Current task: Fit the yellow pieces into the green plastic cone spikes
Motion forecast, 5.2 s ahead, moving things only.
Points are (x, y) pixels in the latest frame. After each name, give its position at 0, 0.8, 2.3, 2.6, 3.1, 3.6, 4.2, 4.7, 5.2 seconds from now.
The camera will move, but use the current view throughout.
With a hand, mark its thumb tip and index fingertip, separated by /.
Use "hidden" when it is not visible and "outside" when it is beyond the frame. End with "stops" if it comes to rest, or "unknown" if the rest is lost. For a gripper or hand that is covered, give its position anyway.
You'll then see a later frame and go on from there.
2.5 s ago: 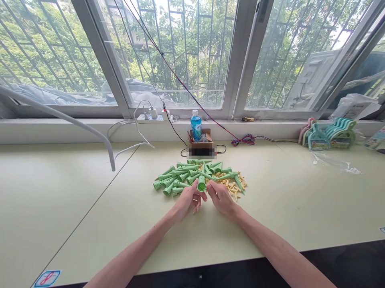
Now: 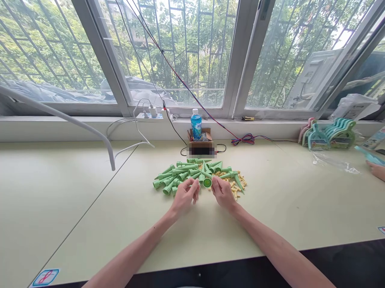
green plastic cone spike: (207, 181) (204, 185) (204, 189) (207, 183) (203, 185) (206, 181) (205, 190) (204, 186) (203, 188)
left hand: (200, 181)/(201, 190) (207, 192)/(207, 189) (207, 192)/(210, 186) (201, 182)/(202, 189) (208, 190)/(202, 192) (204, 186)/(203, 181) (208, 191)/(202, 194) (207, 191)/(206, 184) (202, 183)/(203, 194)
right hand: (213, 179)/(215, 190) (208, 182)/(214, 194) (209, 180)/(212, 194) (212, 179)/(215, 190) (207, 184)/(212, 194) (211, 178)/(214, 190) (209, 181)/(214, 192) (209, 179)/(213, 193) (208, 185)/(212, 194)

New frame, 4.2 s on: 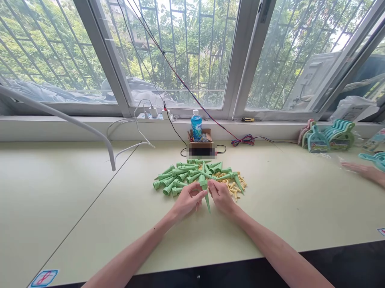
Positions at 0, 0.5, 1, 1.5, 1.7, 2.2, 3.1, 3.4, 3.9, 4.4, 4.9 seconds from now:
left hand: (208, 192)/(202, 195) (207, 192)/(206, 185) (202, 184)/(203, 195) (204, 189)/(206, 188) (204, 189)/(206, 188) (206, 190)/(206, 189) (204, 187)/(208, 187) (204, 187)/(208, 187) (205, 189)/(209, 188) (205, 188)/(212, 190) (205, 188)/(203, 189)
right hand: (209, 182)/(213, 193) (209, 180)/(213, 194) (208, 185)/(212, 195) (207, 185)/(212, 196) (208, 185)/(212, 196) (208, 184)/(211, 195) (205, 189)/(213, 197) (205, 190)/(212, 198) (205, 191)/(211, 200) (203, 191)/(211, 200) (215, 179)/(218, 191)

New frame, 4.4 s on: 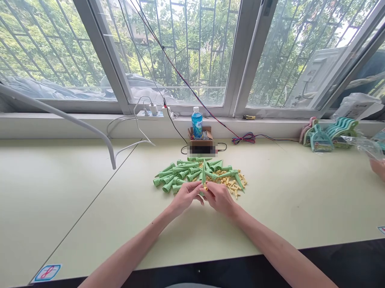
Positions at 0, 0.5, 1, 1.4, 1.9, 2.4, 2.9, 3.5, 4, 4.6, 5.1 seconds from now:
green plastic cone spike: (203, 182) (203, 184) (202, 194) stops
yellow plastic valve piece: (206, 189) (208, 189) (208, 203) stops
small yellow plastic piece: hidden hidden hidden hidden hidden hidden hidden (203, 185) (202, 182) (202, 183) (208, 178)
left hand: (205, 185)/(212, 188) (205, 186)/(203, 187) (202, 196)/(205, 190) (204, 191)/(204, 189) (199, 183)/(199, 187) (201, 183)/(200, 189) (201, 183)/(201, 189) (200, 182)/(199, 191) (200, 182)/(198, 191) (199, 182)/(198, 190) (207, 193)/(207, 193)
right hand: (203, 189)/(211, 198) (216, 177)/(218, 189) (215, 175)/(218, 187) (214, 175)/(217, 187) (209, 179)/(210, 183) (208, 186)/(209, 185) (210, 183)/(210, 186) (204, 186)/(203, 188) (206, 184)/(204, 187) (206, 183)/(205, 186) (211, 178)/(208, 180)

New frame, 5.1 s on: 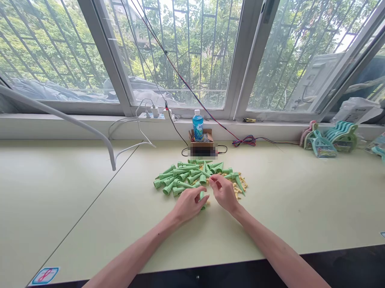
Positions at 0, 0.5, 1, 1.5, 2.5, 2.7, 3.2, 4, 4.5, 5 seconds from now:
green plastic cone spike: (202, 198) (204, 199) (205, 196) (196, 185) stops
yellow plastic valve piece: (208, 205) (209, 207) hidden hidden (199, 185) stops
left hand: (207, 196)/(207, 195) (209, 199)/(210, 202) (210, 201)/(212, 201) (197, 181)/(200, 177) (199, 180)/(199, 182) (200, 180)/(198, 184) (199, 180)/(199, 186) (200, 181)/(199, 188) stops

